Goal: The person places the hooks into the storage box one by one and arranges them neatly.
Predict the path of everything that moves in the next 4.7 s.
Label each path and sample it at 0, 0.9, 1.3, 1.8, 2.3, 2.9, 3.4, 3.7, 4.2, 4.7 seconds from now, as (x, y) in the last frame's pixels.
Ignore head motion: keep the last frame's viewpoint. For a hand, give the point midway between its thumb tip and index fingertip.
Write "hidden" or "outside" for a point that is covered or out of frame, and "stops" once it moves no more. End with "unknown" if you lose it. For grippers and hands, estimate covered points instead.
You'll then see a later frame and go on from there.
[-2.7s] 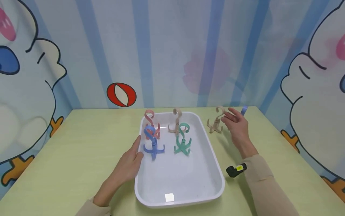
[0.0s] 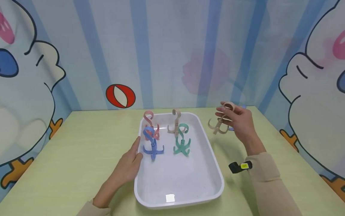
beige plastic four-prong hook: (220, 121) (203, 127) (196, 132) (191, 136) (179, 137) (167, 148) (163, 152) (160, 156) (156, 163) (154, 167)
right hand: (216, 106) (199, 113) (192, 117) (186, 122) (173, 122) (160, 133) (156, 138) (154, 142) (149, 148) (147, 154)

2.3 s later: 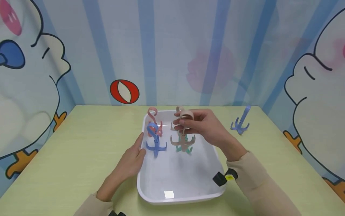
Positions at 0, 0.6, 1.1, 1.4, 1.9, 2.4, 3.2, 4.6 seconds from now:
beige plastic four-prong hook: (183, 134) (171, 145) (166, 149) (163, 153) (159, 159) (156, 164) (156, 168) (156, 168)
right hand: (177, 120) (164, 130) (160, 135) (157, 139) (152, 145) (150, 150) (153, 155) (203, 114)

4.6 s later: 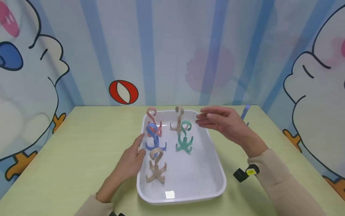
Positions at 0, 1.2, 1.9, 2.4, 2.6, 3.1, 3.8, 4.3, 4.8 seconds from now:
right hand: (202, 114) (227, 110) (238, 110) (242, 111) (243, 110) (244, 109) (241, 106) (237, 106) (235, 106)

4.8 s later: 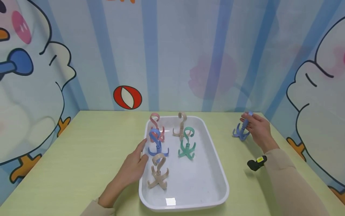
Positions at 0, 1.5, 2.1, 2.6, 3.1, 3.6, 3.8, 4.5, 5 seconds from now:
blue plastic four-prong hook: (244, 127) (240, 125) (236, 124) (233, 123) (230, 124) (227, 125) (225, 126) (217, 132) (210, 142)
right hand: (238, 113) (237, 109) (234, 107) (231, 107) (228, 107) (225, 108) (224, 109) (216, 114) (208, 124)

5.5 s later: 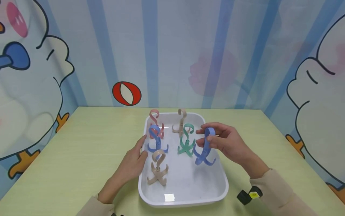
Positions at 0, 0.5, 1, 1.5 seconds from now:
blue plastic four-prong hook: (205, 151) (200, 161) (197, 163) (194, 166)
right hand: (201, 132) (195, 142) (191, 147) (187, 150)

